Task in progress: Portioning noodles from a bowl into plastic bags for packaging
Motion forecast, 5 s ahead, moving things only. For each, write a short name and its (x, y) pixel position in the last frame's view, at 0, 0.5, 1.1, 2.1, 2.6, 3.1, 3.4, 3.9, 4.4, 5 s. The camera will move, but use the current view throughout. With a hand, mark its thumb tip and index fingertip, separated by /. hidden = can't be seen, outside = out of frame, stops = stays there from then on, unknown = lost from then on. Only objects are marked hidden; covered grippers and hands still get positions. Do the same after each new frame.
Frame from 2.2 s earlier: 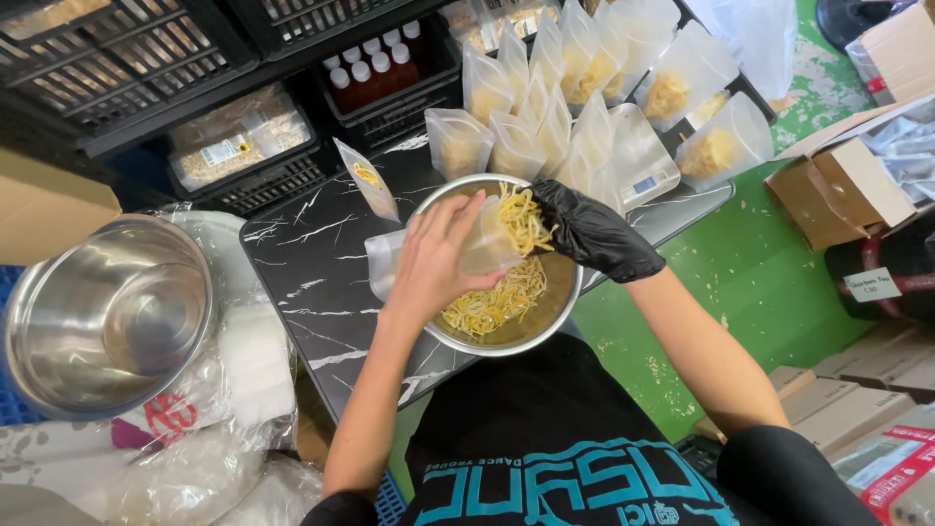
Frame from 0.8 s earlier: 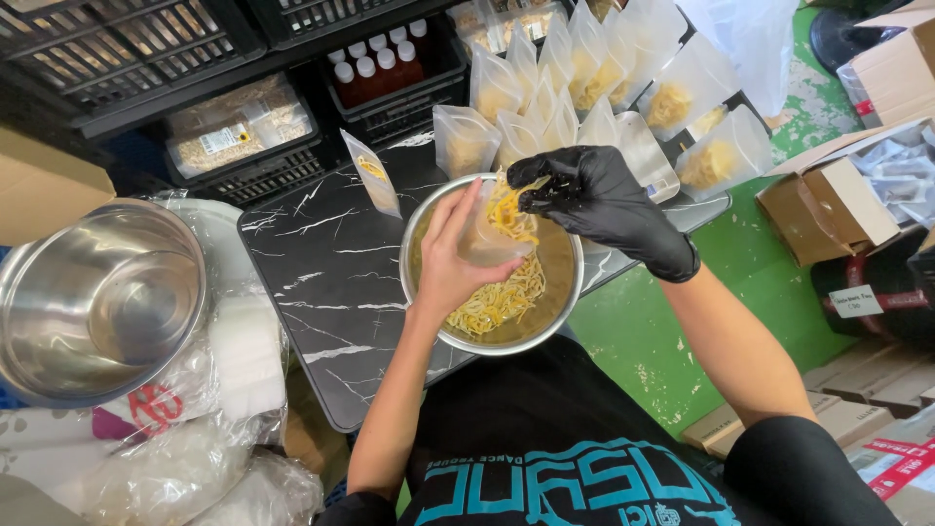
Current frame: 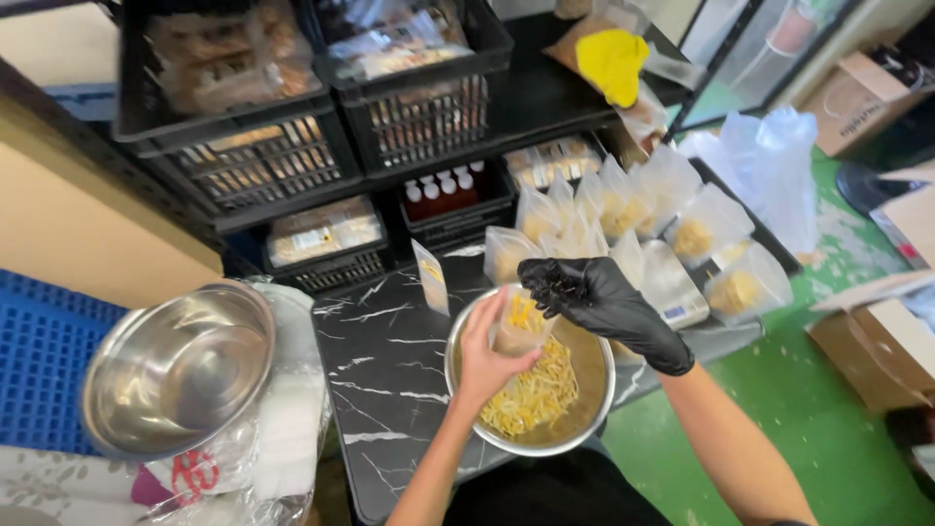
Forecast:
translucent plastic pouch: (520, 324) (502, 330) (506, 349) (424, 382) (421, 390) stops
handful of yellow noodles: (524, 314) (496, 317) (476, 332) hidden hidden hidden hidden hidden hidden hidden
left hand: (544, 353)/(506, 287) (523, 343)/(474, 301) (508, 339)/(447, 319) (454, 377)/(366, 365) outside outside outside outside (219, 482)/(256, 477) (466, 331)/(481, 342)
right hand: (541, 296)/(526, 288) (531, 282)/(525, 276) (535, 320)/(527, 313) (489, 354)/(493, 351) outside outside outside outside (290, 414)/(278, 400) (555, 317)/(554, 311)

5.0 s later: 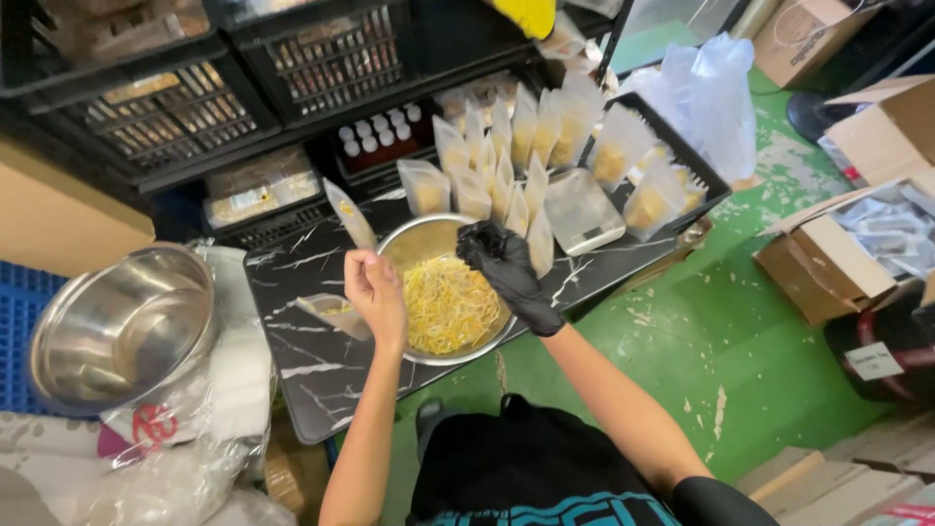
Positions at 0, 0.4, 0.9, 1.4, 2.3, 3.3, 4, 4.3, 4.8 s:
translucent plastic pouch: (336, 314) (336, 314) (353, 323) (355, 305) (370, 260) (596, 180) (593, 190) stops
left hand: (366, 257)/(382, 266) (265, 268)/(263, 272) (396, 340)/(315, 299) (376, 340)/(342, 272) (382, 298)/(361, 221) (624, 200)/(571, 131) (330, 311)/(326, 302) (329, 311)/(327, 304) (411, 262)/(404, 243)
right hand: (461, 244)/(459, 239) (447, 267)/(443, 268) (350, 289)/(362, 288) (340, 274)/(347, 271) (420, 210)/(416, 199) (663, 203)/(660, 198) (442, 316)/(427, 281) (445, 310)/(439, 296) (451, 273)/(456, 269)

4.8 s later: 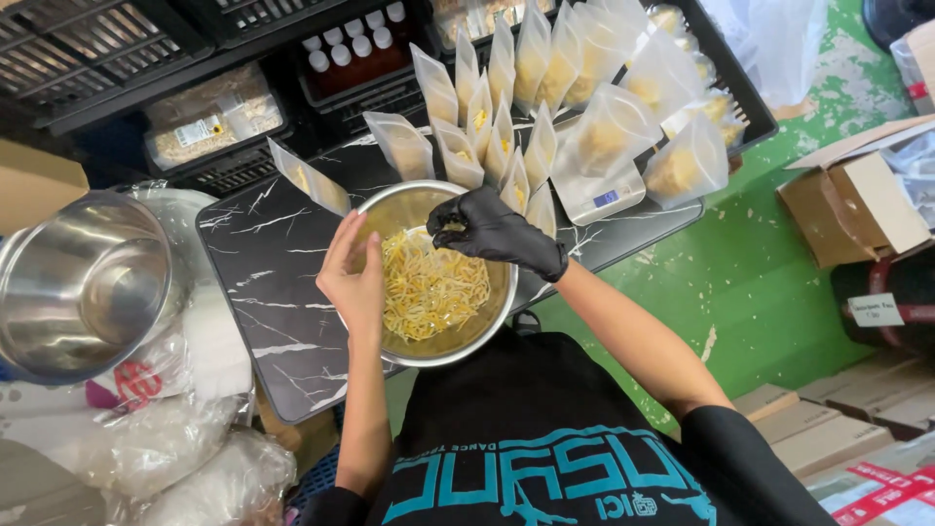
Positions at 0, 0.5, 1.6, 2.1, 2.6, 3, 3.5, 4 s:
left hand: (375, 236)/(366, 215) (383, 259)/(377, 239) (643, 146)/(573, 84) (664, 189)/(573, 103) (398, 302)/(362, 286) (357, 297)/(350, 294) (342, 309)/(360, 317) (369, 304)/(363, 297)
right hand: (425, 245)/(431, 239) (468, 218)/(472, 201) (634, 79)/(640, 65) (719, 33)/(679, 14) (427, 283)/(437, 281) (403, 283)/(411, 289) (404, 284)/(400, 281) (410, 272)/(407, 266)

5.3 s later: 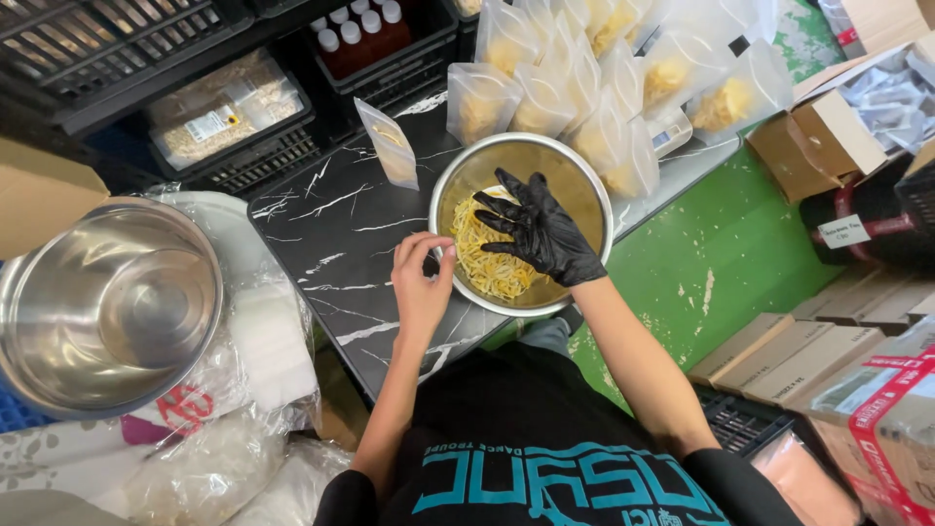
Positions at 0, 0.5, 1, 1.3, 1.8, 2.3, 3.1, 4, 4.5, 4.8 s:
left hand: (451, 248)/(450, 243) (476, 240)/(472, 236) (549, 294)/(543, 285) (522, 290)/(516, 296) (568, 323)/(559, 327) (481, 234)/(475, 234) (499, 220)/(492, 215) (507, 228)/(507, 225) (482, 187)/(482, 189) (496, 196)/(497, 187)
right hand: (537, 178)/(499, 172) (579, 183)/(527, 168) (564, 179)/(534, 166) (544, 195)/(519, 187) (534, 205)/(524, 189) (558, 201)/(532, 188) (566, 200)/(540, 179) (588, 198)/(556, 174) (576, 198)/(550, 170) (576, 200)/(548, 175)

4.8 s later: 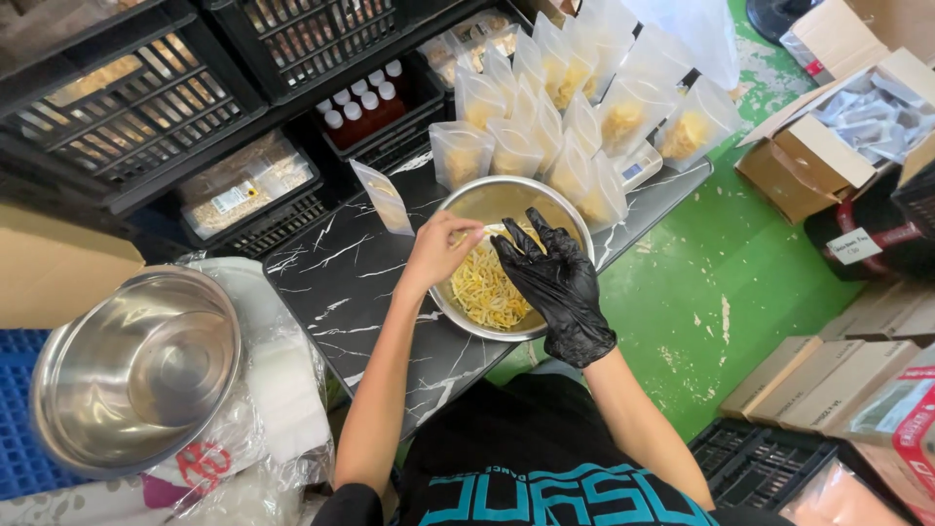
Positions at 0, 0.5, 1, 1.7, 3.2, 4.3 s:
left hand: (482, 237)/(484, 230) (472, 219)/(471, 226) (505, 235)/(501, 233) (501, 238)/(499, 240) (541, 239)/(538, 236) (526, 199)/(518, 205)
right hand: (555, 233)/(528, 214) (551, 235)/(523, 215) (543, 240)/(514, 228) (552, 242)/(521, 229) (538, 232)/(508, 230) (569, 245)/(533, 230)

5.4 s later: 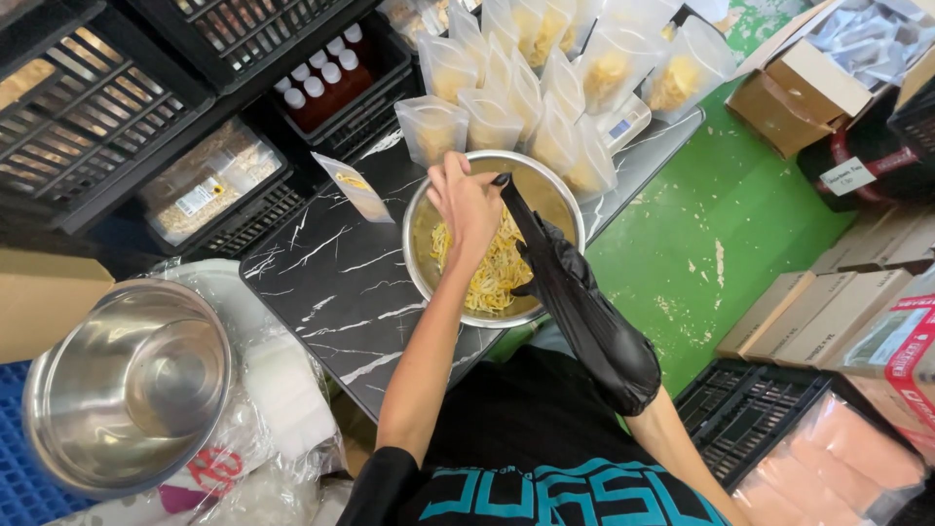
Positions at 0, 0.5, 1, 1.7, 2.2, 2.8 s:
left hand: (493, 192)/(498, 186) (504, 188)/(508, 184) (496, 207)/(486, 205) (539, 233)/(533, 206) (708, 338)/(718, 318) (756, 460)/(768, 442)
right hand: (570, 273)/(538, 261) (606, 312)/(573, 301) (631, 303)/(613, 297) (669, 327)/(672, 324) outside unknown

